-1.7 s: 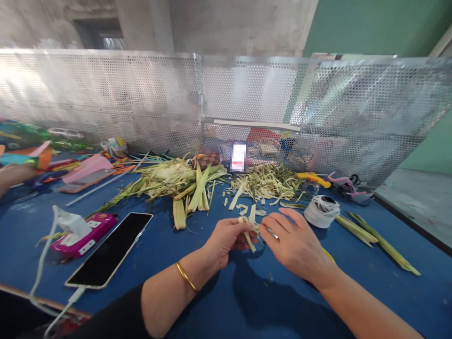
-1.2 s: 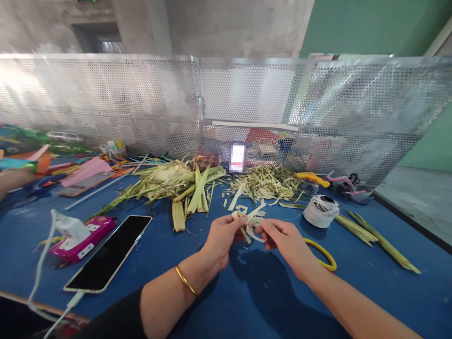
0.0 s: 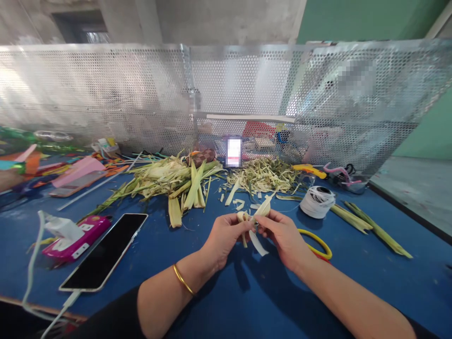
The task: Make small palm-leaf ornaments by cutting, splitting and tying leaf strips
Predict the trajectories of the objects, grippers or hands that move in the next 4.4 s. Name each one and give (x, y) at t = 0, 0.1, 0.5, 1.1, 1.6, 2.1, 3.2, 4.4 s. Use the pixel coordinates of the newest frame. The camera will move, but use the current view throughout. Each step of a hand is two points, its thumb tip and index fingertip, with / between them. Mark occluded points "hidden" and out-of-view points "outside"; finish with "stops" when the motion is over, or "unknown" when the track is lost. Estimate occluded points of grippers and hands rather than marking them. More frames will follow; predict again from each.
pale woven palm-leaf strip ornament: (249, 221) (248, 218) (248, 219) (249, 219) (250, 220) (251, 223) (264, 245) (247, 216)
left hand: (259, 222)/(255, 226) (253, 219)/(251, 223) (255, 220)/(251, 225) (254, 226)/(253, 226) (253, 227)/(253, 231) (255, 232)/(254, 239) (272, 255)/(269, 259) (259, 222)/(256, 227)
right hand: (254, 216)/(255, 219) (258, 213)/(259, 214) (261, 211)/(259, 215) (257, 223)/(261, 235) (258, 223)/(261, 236) (258, 225)/(258, 227) (261, 205)/(262, 216) (253, 236)/(245, 237)

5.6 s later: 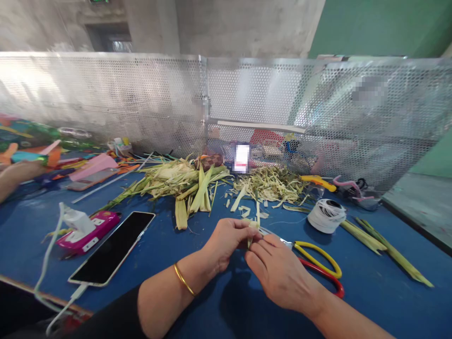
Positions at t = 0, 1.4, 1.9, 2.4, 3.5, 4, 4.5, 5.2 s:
pale woven palm-leaf strip ornament: (254, 227) (254, 224) (262, 239) (264, 251) (254, 231) (256, 231) (255, 227) (258, 230)
left hand: (261, 231)/(261, 236) (259, 221)/(255, 231) (271, 241)/(266, 248) (275, 250)/(274, 264) (262, 223)/(261, 232) (265, 233)/(263, 231) (260, 229)/(260, 224) (263, 226)/(258, 234)
right hand: (253, 259)/(249, 265) (267, 233)/(277, 249) (267, 222)/(272, 236) (259, 234)/(263, 246) (264, 247)/(251, 244) (263, 256)/(252, 256) (262, 254)/(248, 244) (263, 232)/(267, 250)

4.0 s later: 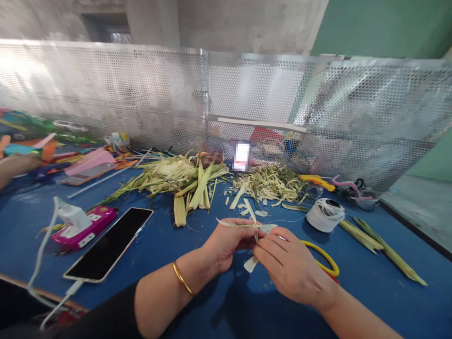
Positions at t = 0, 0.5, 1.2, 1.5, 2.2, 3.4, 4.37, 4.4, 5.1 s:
pale woven palm-leaf strip ornament: (256, 229) (255, 226) (257, 229) (261, 237) (261, 249) (256, 220) (261, 229) (261, 229) (258, 233)
left hand: (265, 231)/(263, 229) (259, 227)/(259, 223) (263, 224)/(258, 232) (270, 234)/(266, 244) (267, 260)/(268, 271) (253, 227)/(262, 222) (267, 224)/(264, 226) (266, 223)/(262, 225) (264, 232)/(262, 231)
right hand: (262, 254)/(251, 254) (262, 253)/(247, 242) (262, 230)/(266, 248) (266, 222)/(270, 236) (255, 236)/(260, 243) (257, 241)/(249, 233) (270, 244)/(266, 245) (269, 243)/(264, 243) (271, 233)/(270, 240)

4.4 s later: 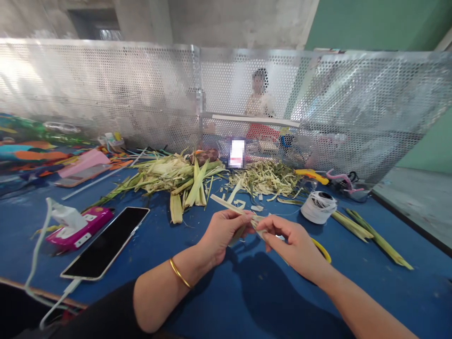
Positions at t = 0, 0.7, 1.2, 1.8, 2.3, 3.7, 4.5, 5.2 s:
pale woven palm-leaf strip ornament: (254, 222) (253, 227) (255, 237) (258, 239) (252, 226) (254, 227) (254, 222) (253, 221)
left hand: (259, 216)/(256, 219) (258, 226)/(256, 224) (265, 232)/(261, 242) (269, 230)/(264, 247) (255, 227)/(260, 228) (266, 228)/(263, 225) (258, 229)/(262, 226) (264, 229)/(261, 234)
right hand: (262, 236)/(258, 236) (265, 226)/(264, 233) (267, 219)/(264, 222) (267, 223)/(267, 229) (263, 231)/(258, 236) (262, 224)/(262, 231) (265, 228)/(261, 232) (264, 225)/(264, 226)

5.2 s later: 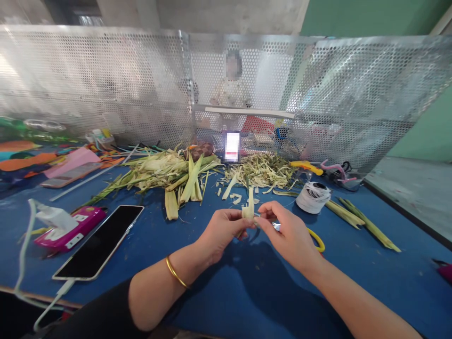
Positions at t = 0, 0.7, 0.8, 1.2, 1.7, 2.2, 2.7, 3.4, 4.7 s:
pale woven palm-leaf strip ornament: (249, 214) (253, 219) (253, 219) (248, 213) (247, 219) (251, 217) (254, 219) (256, 221) (257, 224)
left hand: (259, 221)/(256, 226) (264, 227)/(257, 225) (262, 226)/(254, 224) (252, 211)/(249, 217) (253, 216)/(243, 214) (255, 218)/(248, 219) (257, 218)/(254, 223) (261, 223)/(257, 226) (263, 226)/(255, 226)
right hand: (259, 217)/(259, 218) (256, 215)/(258, 224) (256, 214)/(259, 224) (260, 220)/(258, 223) (257, 226)/(250, 227) (255, 219)/(259, 232) (257, 221)/(262, 236) (256, 221)/(264, 236) (256, 220)/(257, 222)

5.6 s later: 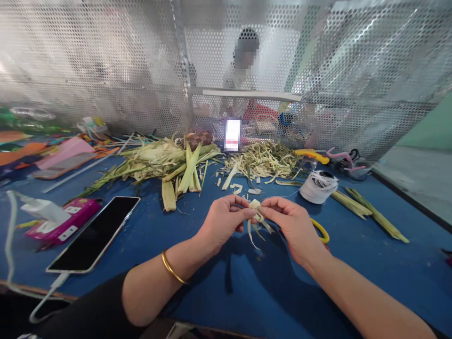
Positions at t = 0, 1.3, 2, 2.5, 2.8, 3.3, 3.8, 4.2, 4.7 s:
pale woven palm-leaf strip ornament: (255, 210) (259, 223) (266, 232) (268, 242) (269, 245) (253, 211) (244, 204) (250, 208) (246, 207)
left hand: (261, 209)/(250, 210) (264, 225)/(264, 229) (271, 239)/(268, 247) (277, 249)/(270, 261) (280, 252)/(278, 259) (262, 217)/(254, 224) (260, 209)/(250, 218) (259, 218)/(254, 220) (256, 206)/(254, 212)
right hand: (258, 209)/(261, 210) (263, 211)/(257, 210) (262, 201)/(266, 210) (257, 205)/(260, 213) (253, 207)/(257, 215) (261, 207)/(267, 218) (246, 226)/(236, 228) (248, 231)/(239, 227) (248, 244)/(236, 237)

